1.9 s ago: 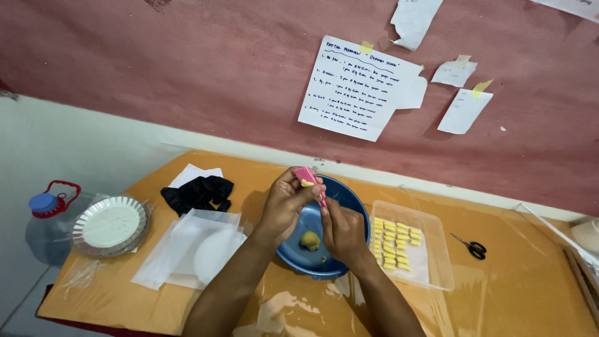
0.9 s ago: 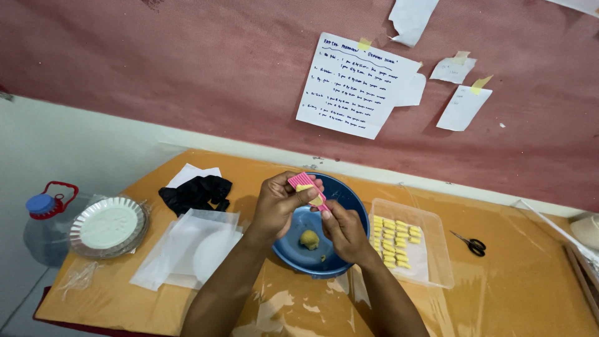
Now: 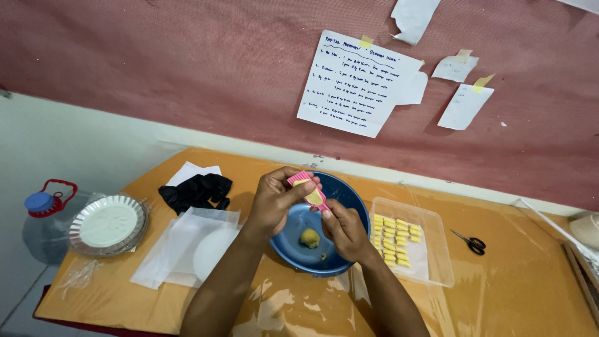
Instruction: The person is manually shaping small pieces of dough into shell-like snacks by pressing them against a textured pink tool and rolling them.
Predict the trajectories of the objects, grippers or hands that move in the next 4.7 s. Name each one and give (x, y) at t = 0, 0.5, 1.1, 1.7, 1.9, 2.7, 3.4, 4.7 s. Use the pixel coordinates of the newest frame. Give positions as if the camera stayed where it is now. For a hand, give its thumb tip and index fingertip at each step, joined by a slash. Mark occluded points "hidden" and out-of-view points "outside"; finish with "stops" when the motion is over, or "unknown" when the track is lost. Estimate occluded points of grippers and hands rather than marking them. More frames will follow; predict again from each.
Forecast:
left hand: (314, 184)/(312, 176) (306, 179)/(303, 173) (307, 183)/(305, 175) (301, 176)/(301, 172) (304, 179)/(304, 171) (307, 183)/(304, 171) (315, 181)/(328, 184) (331, 199)/(323, 203)

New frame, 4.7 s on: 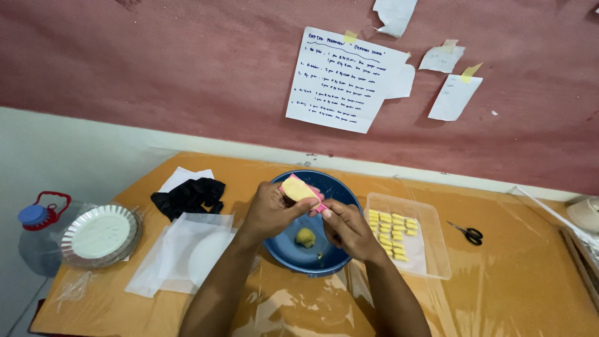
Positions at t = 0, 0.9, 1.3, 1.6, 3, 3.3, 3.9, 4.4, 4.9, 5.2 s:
left hand: (319, 198)/(311, 203) (323, 198)/(322, 202) (320, 197)/(321, 193) (312, 189)/(321, 183) (299, 179)/(297, 169) (297, 179)/(296, 170) (286, 169)/(301, 172) (309, 186)/(309, 185) (314, 192)/(313, 187) (320, 197)/(315, 189)

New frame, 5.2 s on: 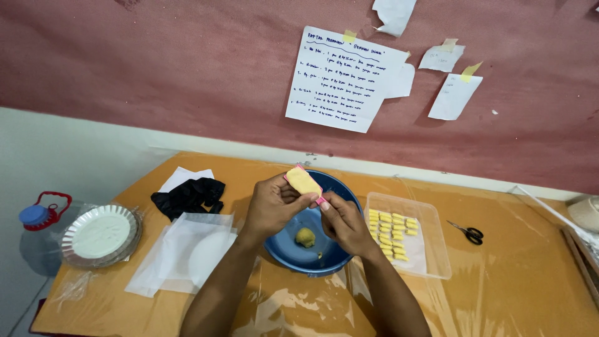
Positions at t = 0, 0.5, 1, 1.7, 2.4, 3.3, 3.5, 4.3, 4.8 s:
pink ridged paddle tool: (306, 185) (318, 176) (315, 174) (325, 196) (327, 199) (324, 198) stops
small yellow dough piece: (303, 183) (316, 172) (314, 167) (333, 192) (335, 196) (333, 195) (332, 195) (328, 192) (332, 196)
left hand: (319, 196)/(314, 188) (315, 190)/(310, 169) (318, 189)/(326, 182) (303, 217)/(322, 188) (300, 220)/(320, 197) (296, 218)/(314, 195) (295, 219)/(312, 195) (289, 217)/(307, 196) (289, 223)/(305, 204)
right hand: (326, 202)/(311, 210) (331, 199)/(316, 201) (317, 214)/(308, 205) (311, 204)/(355, 158) (306, 208)/(345, 173) (308, 203)/(350, 162) (308, 202)/(352, 160) (315, 201)/(357, 155) (309, 202)/(351, 156)

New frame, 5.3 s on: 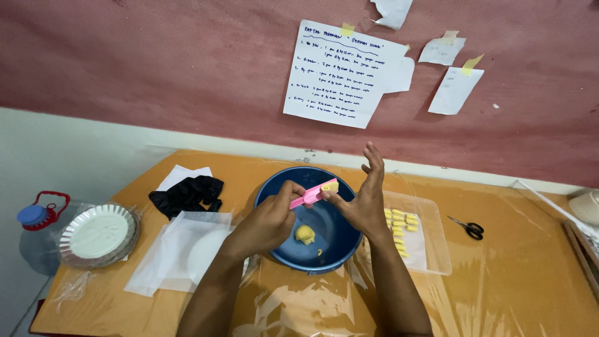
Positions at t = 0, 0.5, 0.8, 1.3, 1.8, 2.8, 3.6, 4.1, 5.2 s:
pink ridged paddle tool: (314, 193) (313, 192) (312, 190) (311, 189) (309, 187) (307, 188) (306, 184) (305, 183) (300, 170)
small yellow dough piece: (329, 188) (329, 186) (327, 183) (326, 182) (327, 180) (355, 167) (415, 228) stops
left hand: (284, 216)/(299, 200) (280, 214)/(297, 198) (282, 214)/(298, 196) (280, 211)/(296, 193) (282, 208)/(299, 192) (271, 207)/(289, 189) (275, 201)/(294, 182) (272, 201)/(293, 178) (306, 193)/(296, 194)
right hand: (321, 190)/(365, 148) (328, 187)/(355, 158) (323, 187)/(331, 190) (322, 187)/(333, 184) (328, 183)/(335, 183) (361, 169)/(357, 167) (417, 232)/(419, 227) (417, 237)/(418, 232) (305, 233)/(299, 219)

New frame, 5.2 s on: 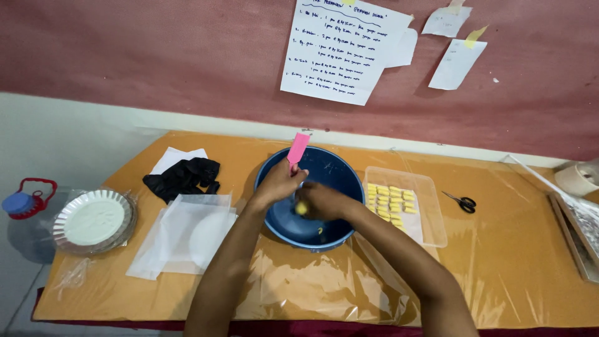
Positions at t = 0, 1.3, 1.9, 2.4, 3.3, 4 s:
pink ridged paddle tool: (298, 152) (285, 147) (277, 142) (286, 147) (331, 169) (345, 180)
large yellow dough lump: (301, 208) (303, 172) (304, 169) (302, 175) (313, 208) hidden
small yellow dough piece: hidden hidden (325, 172) (358, 153) (325, 179) (341, 186)
left hand: (304, 174)/(293, 176) (307, 178)/(283, 171) (306, 172)/(281, 164) (305, 181)/(280, 177) (326, 176)/(324, 194) (335, 178)/(330, 204)
right hand: (304, 215)/(297, 201) (309, 181)/(312, 172) (320, 177)/(327, 170) (356, 158)/(362, 154) (335, 177)/(332, 172) (340, 187)/(331, 190)

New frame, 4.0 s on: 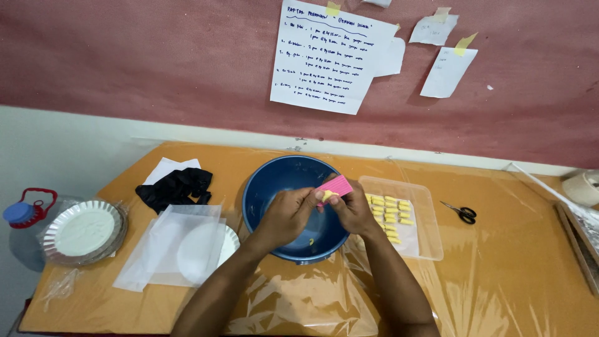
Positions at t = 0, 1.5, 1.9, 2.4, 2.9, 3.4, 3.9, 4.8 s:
pink ridged paddle tool: (332, 189) (330, 194) (328, 193) (327, 197) (327, 197) (327, 197) (327, 199) (323, 199)
left hand: (321, 187)/(317, 214) (317, 198)/(311, 222) (310, 205)/(314, 209) (309, 207)/(311, 210) (307, 208)/(310, 207) (307, 208)/(311, 207) (304, 210)/(309, 209) (318, 200)/(316, 189)
right hand: (327, 196)/(320, 199) (337, 184)/(312, 205) (334, 182)/(321, 200) (324, 188)/(323, 210) (322, 191)/(321, 213) (325, 192)/(322, 214) (311, 202)/(318, 219) (321, 203)/(324, 223)

